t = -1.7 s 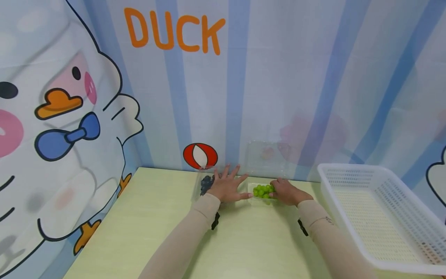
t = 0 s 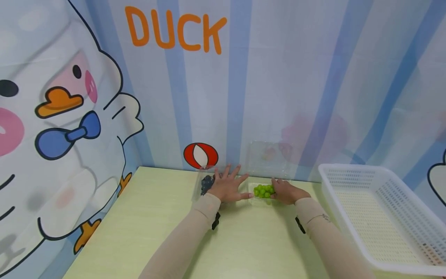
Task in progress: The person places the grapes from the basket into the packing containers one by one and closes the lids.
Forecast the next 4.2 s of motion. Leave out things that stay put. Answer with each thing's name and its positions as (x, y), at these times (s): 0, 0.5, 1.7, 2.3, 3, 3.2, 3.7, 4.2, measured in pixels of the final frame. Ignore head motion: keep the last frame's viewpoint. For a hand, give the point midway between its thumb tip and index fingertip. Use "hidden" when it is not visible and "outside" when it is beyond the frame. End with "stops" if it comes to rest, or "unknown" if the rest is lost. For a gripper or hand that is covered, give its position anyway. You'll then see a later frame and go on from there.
right hand: (267, 184) (266, 183) (276, 181) (286, 185) stops

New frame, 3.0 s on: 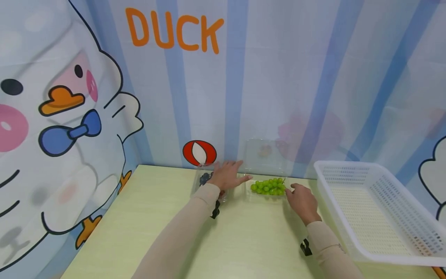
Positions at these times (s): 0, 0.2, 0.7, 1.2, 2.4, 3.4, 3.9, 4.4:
left hand: (245, 166) (245, 163) (243, 158) stops

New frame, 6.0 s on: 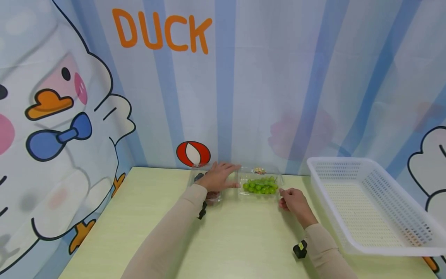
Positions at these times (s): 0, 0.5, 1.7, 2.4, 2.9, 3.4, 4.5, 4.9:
right hand: (275, 189) (277, 188) (274, 190) (274, 190) (274, 190) (274, 189) (262, 189) (254, 189)

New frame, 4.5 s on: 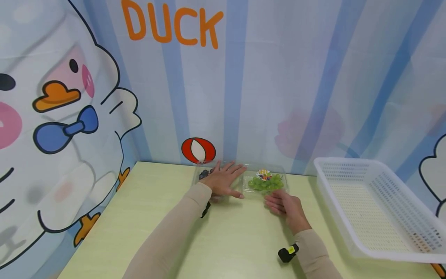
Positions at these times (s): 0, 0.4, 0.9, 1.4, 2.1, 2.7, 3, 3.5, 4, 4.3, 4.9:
right hand: (267, 188) (259, 188) (252, 186) (245, 185) (239, 184) stops

